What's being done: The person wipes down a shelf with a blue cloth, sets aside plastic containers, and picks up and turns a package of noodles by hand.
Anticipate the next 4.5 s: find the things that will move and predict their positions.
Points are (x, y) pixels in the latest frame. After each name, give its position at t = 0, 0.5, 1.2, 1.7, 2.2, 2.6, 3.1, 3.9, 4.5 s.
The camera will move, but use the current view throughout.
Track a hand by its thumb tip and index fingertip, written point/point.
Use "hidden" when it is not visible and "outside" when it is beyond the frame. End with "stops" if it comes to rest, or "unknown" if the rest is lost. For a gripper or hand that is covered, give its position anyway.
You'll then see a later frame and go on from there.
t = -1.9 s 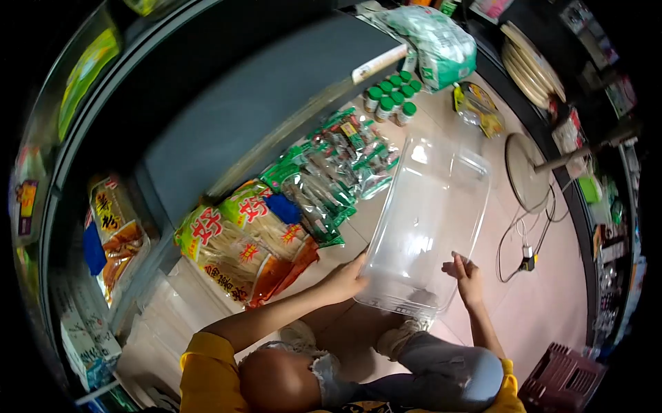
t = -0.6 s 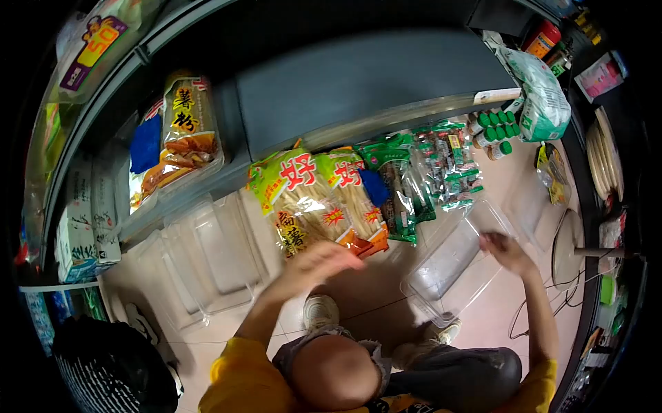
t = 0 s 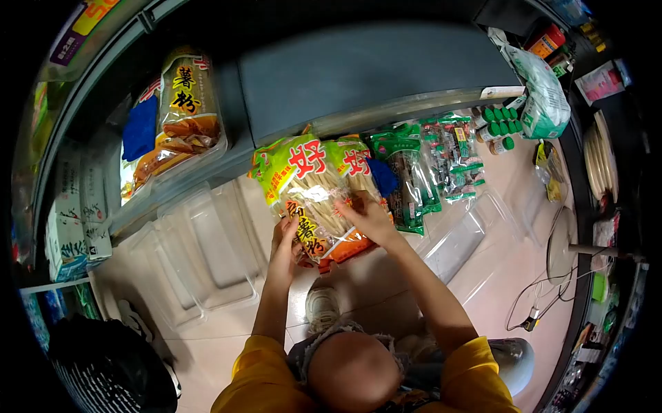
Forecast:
green and orange noodle package: (316, 200) (317, 189) (446, 190) (478, 220) (484, 250) (498, 257) (505, 250) (470, 183) (488, 198)
left hand: (294, 220)/(292, 214) (305, 206)/(289, 199) (441, 218)/(426, 183) (472, 256)/(460, 214) (456, 283)/(452, 229) (459, 299)/(455, 240) (478, 288)/(467, 238) (498, 224)/(450, 196) (514, 230)/(467, 199)
right hand: (339, 205)/(351, 193) (334, 206)/(346, 195) (461, 227)/(479, 215) (487, 266)/(504, 256) (563, 247)/(561, 228) (595, 221)/(591, 214) (591, 208)/(587, 206) (504, 323)/(477, 330) (493, 315)/(481, 320)

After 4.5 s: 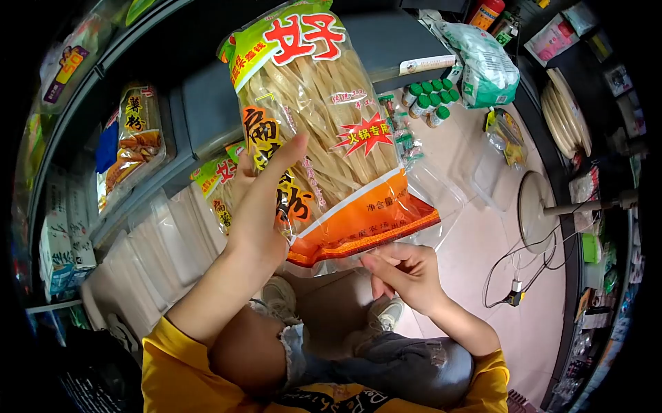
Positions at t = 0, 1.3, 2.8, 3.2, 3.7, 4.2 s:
green and orange noodle package: (321, 134) (308, 109) (380, 142) (342, 142) (412, 163) (427, 176)
left hand: (302, 140)/(284, 136) (261, 128)/(274, 118) (350, 175)/(341, 159) (311, 189)/(344, 197) (339, 180)/(357, 193) (346, 207)/(352, 191)
right hand: (370, 259)/(360, 268) (402, 242)/(393, 244) (477, 208)/(457, 198) (425, 162)/(382, 154) (473, 182)/(451, 172) (477, 186)/(455, 179)

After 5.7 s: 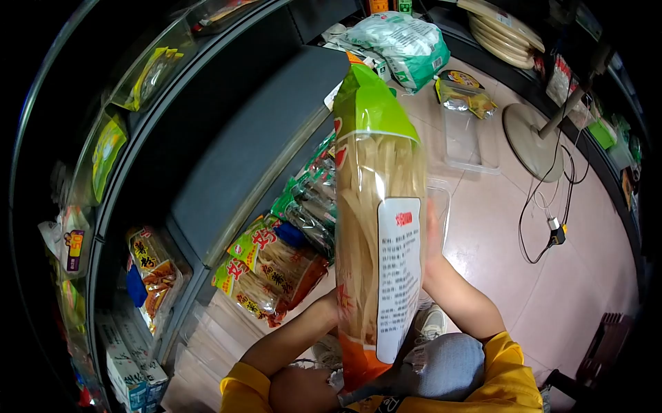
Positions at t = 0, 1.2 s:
green and orange noodle package: (379, 222) (248, 197)
left hand: (375, 278)/(406, 278) (253, 244)/(264, 227)
right hand: (422, 192)/(378, 192) (366, 276)/(356, 274)

